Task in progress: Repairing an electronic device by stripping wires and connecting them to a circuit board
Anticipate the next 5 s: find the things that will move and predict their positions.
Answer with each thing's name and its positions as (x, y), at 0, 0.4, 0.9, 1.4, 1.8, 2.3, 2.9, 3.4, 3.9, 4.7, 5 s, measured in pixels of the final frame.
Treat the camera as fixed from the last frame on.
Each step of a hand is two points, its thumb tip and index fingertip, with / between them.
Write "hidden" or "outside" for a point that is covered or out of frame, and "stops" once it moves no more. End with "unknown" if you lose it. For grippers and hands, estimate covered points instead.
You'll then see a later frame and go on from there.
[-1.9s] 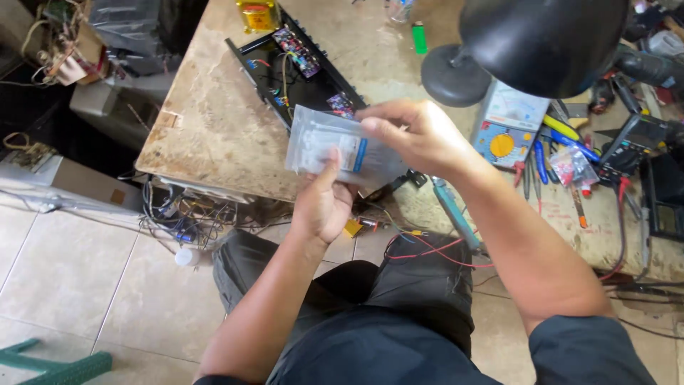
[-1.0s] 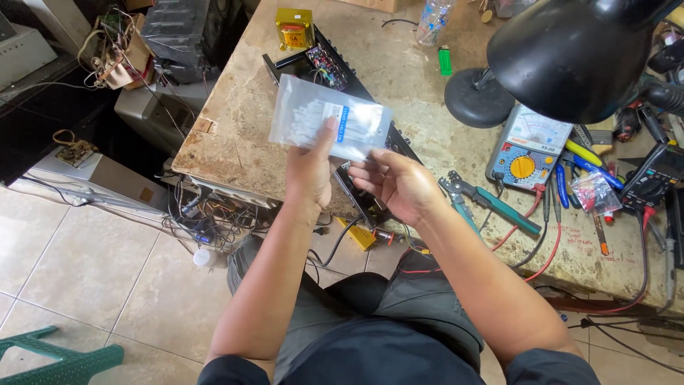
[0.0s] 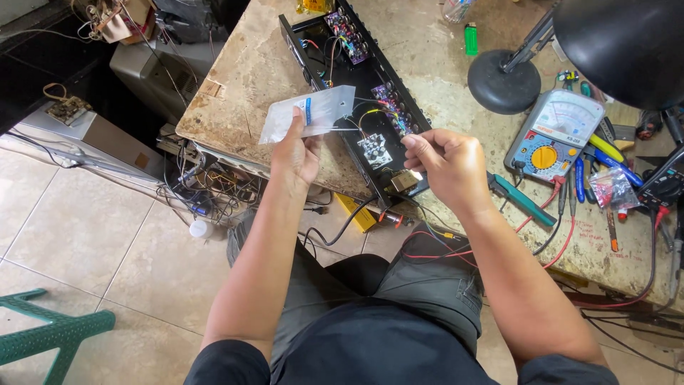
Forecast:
white zip tie: (374, 130) (355, 141) (419, 191) (416, 193) (407, 198) (405, 196) (409, 217) (391, 208) (393, 198) (399, 201) (393, 203)
black power cord: (348, 222) (348, 222) (348, 222) (348, 222) (348, 222) (348, 222) (367, 209) (362, 209) (374, 205) (370, 207) (367, 209)
left hand: (296, 107)/(307, 118) (303, 112)/(310, 125) (349, 161)/(326, 136) (403, 178)/(399, 176) (407, 189)/(405, 185) (416, 193)/(417, 188) (384, 182)/(380, 183) (384, 188)/(371, 185) (385, 183)/(384, 181) (396, 197)/(399, 194) (395, 202)/(388, 196)
right hand: (404, 137)/(405, 148) (378, 144)/(378, 141) (439, 183)/(441, 184) (427, 220)/(439, 206) (418, 218)/(413, 211) (417, 219)/(414, 213) (421, 235)/(424, 235) (402, 213)/(401, 212) (403, 209)/(400, 204) stops

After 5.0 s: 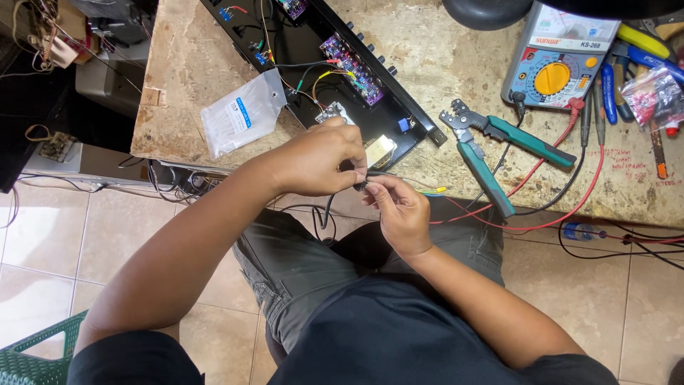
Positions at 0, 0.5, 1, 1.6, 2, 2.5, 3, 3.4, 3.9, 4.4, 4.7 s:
left hand: (363, 180)/(355, 174) (361, 173)/(364, 167) (356, 173)/(363, 168) (358, 175)/(361, 176) (363, 177)/(363, 179) (367, 183)/(362, 180) (363, 192)/(361, 189) (365, 194)/(359, 183) (366, 182)/(361, 178) (362, 174)/(358, 170) (352, 171)/(350, 164)
right hand: (370, 183)/(368, 178) (369, 179)/(368, 175) (366, 183)/(364, 171) (365, 182)/(365, 172) (371, 184)/(366, 177) (373, 185)/(365, 183) (370, 185)/(366, 190) (368, 185)/(367, 193) (370, 182)/(369, 190) (371, 193)/(362, 185) (363, 200)/(359, 179)

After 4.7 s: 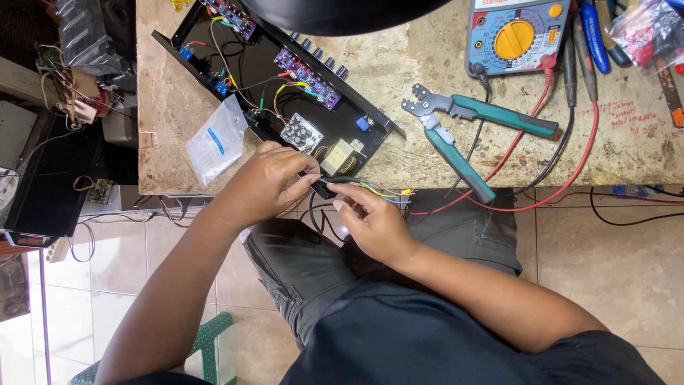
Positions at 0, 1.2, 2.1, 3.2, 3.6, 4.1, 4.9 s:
white zip tie: (324, 181) (308, 175) hidden hidden (305, 168) hidden hidden
black power cord: (311, 201) (309, 201) (310, 203) (315, 204) (311, 202) (316, 199) (305, 214)
left hand: (316, 180)/(315, 172) (305, 170)/(304, 171) (300, 167)/(302, 171) (301, 161)/(300, 168) (297, 157)/(296, 162) (312, 157)/(308, 165) (305, 164)/(303, 166)
right hand: (337, 204)/(329, 185) (332, 191)/(314, 175) (326, 206)/(313, 172) (331, 199)/(313, 176) (330, 200)/(314, 178) (328, 220)/(325, 188) (324, 212)/(314, 189)

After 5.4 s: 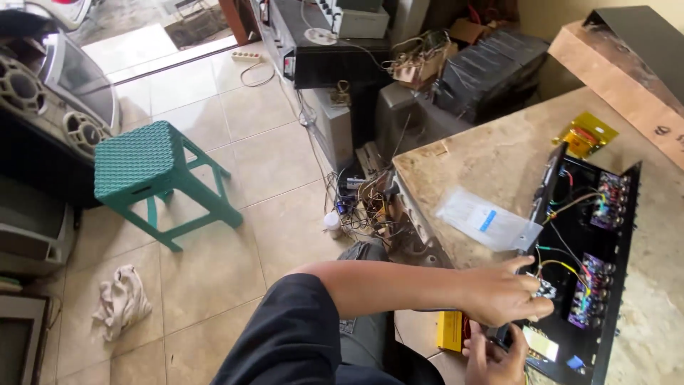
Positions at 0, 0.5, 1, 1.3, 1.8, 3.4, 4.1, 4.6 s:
black power cord: (470, 320) (464, 318) (459, 316) (471, 319) (480, 326) (502, 349) (550, 364) (549, 377)
left hand: (525, 310)/(533, 313) (512, 312)/(534, 314) (526, 321)/(517, 308) (503, 306)/(502, 299) (503, 307)/(496, 298) (472, 281)/(477, 268) (508, 296)/(497, 299) (519, 327)/(533, 310)
right hand: (478, 327)/(508, 323) (485, 337)/(506, 324) (485, 338)/(504, 321) (483, 333)/(498, 315) (496, 347)/(507, 327) (499, 376)/(513, 358) outside (586, 357)/(576, 348)

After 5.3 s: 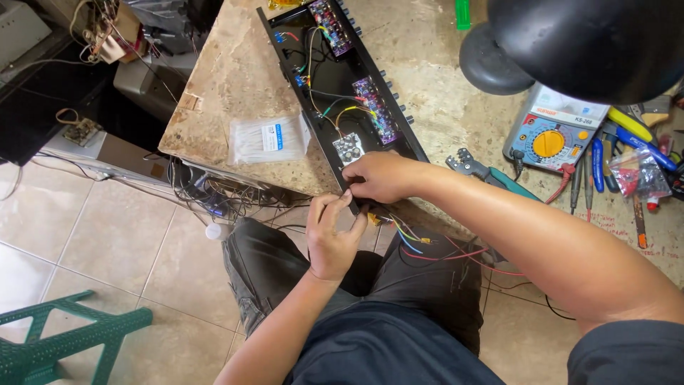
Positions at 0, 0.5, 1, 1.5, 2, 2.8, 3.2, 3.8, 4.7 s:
clear bag of zip ties: (268, 138) (268, 138) (268, 138) (268, 138) (268, 138) (257, 141) (225, 150) (243, 113) (235, 101)
black power cord: (369, 210) (315, 215) (316, 210) (317, 214) (341, 245) (328, 249) stops
yellow transformer: (283, 3) (283, 3) (283, 3) (283, 3) (283, 3) (283, 3) (283, 3) outside outside
left hand: (364, 208)/(350, 199) (339, 215)/(333, 190) (332, 207)/(335, 200) (333, 208)/(334, 202) (338, 207)/(337, 201) (286, 193)/(280, 186) (245, 183)/(246, 178) (222, 115)/(213, 106) (219, 113)/(210, 101)
right hand: (352, 190)/(350, 192) (345, 193)/(348, 195) (344, 194)/(348, 195) (344, 193)/(345, 190) (350, 188)/(349, 185) (267, 141)/(265, 122) (226, 135)/(228, 135) (268, 2)/outside (250, 94)/(247, 99)

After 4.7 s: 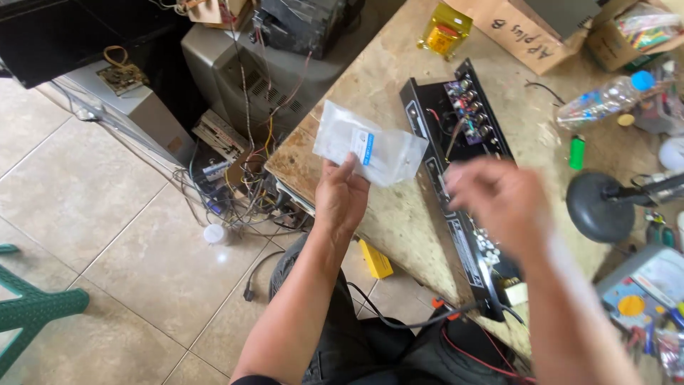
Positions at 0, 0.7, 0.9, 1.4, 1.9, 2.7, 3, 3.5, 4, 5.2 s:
clear bag of zip ties: (369, 147) (400, 177) (399, 177) (385, 177) (376, 173) stops
white zip tie: hidden (433, 236) (443, 235) (475, 253) (509, 342) (489, 332) (473, 319) (477, 320) (489, 319) (492, 295)
black power cord: (401, 325) (401, 325) (401, 325) (401, 325) (442, 300) (420, 298) (420, 295) (423, 301) (443, 296) (448, 289)
left hand: (352, 154)/(341, 135) (381, 190)/(369, 170) (383, 191)/(370, 172) (374, 187)/(371, 180) (477, 313)/(482, 298) (472, 291)/(464, 289) (466, 293)/(458, 281) (473, 298)/(459, 281) (473, 301)/(462, 284) (471, 298)/(467, 286)
right hand: (456, 182)/(450, 185) (437, 238)/(435, 237) (444, 242)/(440, 242) (507, 274)/(506, 277) (536, 365)/(535, 367) (505, 355)/(501, 355) (488, 343)/(482, 342) (482, 338)/(478, 338) (505, 332)/(508, 331) (499, 320)/(495, 315)

